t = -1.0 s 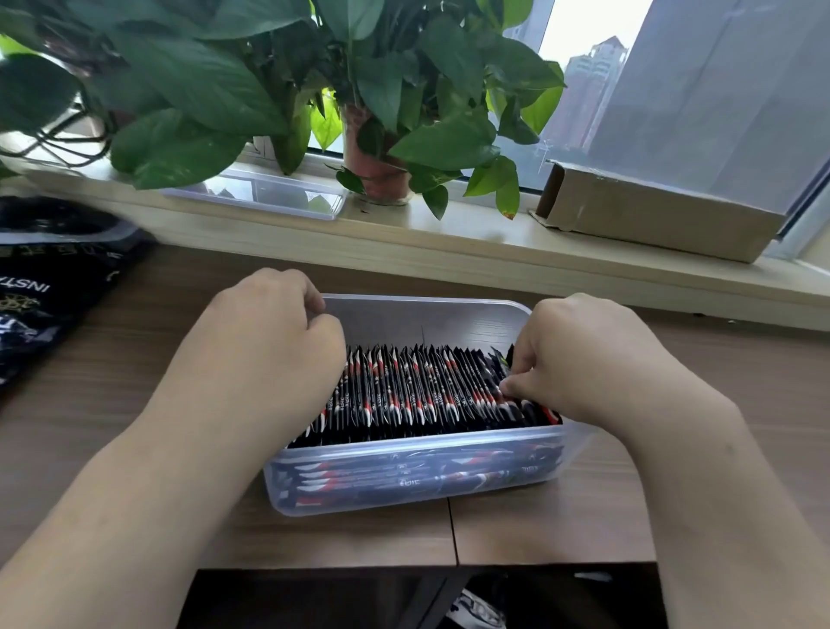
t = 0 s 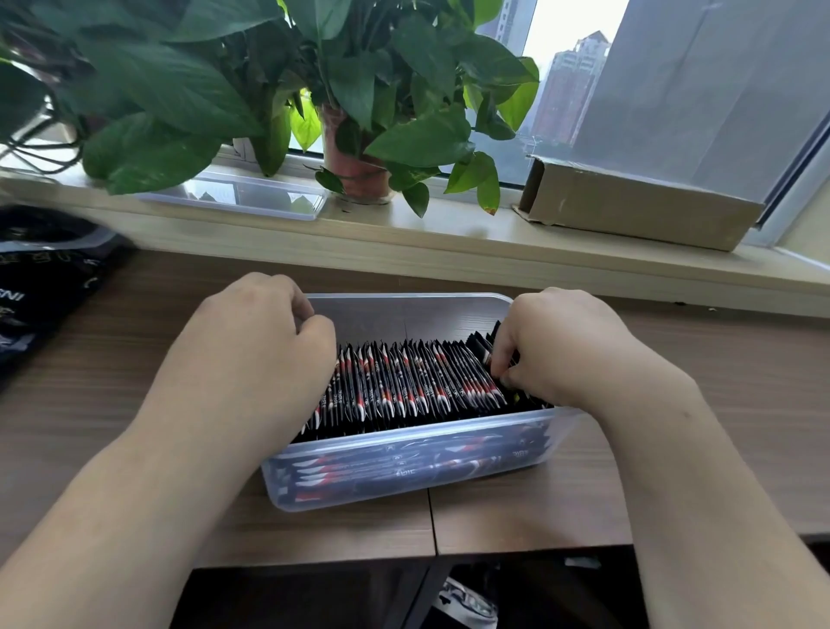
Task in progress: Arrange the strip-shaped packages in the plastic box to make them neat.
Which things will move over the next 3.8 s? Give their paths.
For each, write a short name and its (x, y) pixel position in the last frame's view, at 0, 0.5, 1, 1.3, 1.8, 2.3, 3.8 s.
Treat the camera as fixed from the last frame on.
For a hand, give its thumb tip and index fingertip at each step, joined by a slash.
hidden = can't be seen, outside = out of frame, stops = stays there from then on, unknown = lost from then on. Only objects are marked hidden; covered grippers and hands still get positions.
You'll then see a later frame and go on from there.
left hand: (307, 304)/(317, 314) (309, 308)/(310, 323) (312, 309)/(311, 320) (315, 307)/(313, 319) (308, 304)/(316, 316) (312, 297)/(332, 294) (435, 363)/(391, 274)
right hand: (506, 357)/(488, 365) (497, 375)/(525, 366) (481, 362)/(478, 322) (495, 360)/(495, 355) (519, 341)/(489, 357) (526, 318)/(482, 325) (462, 360)/(468, 296)

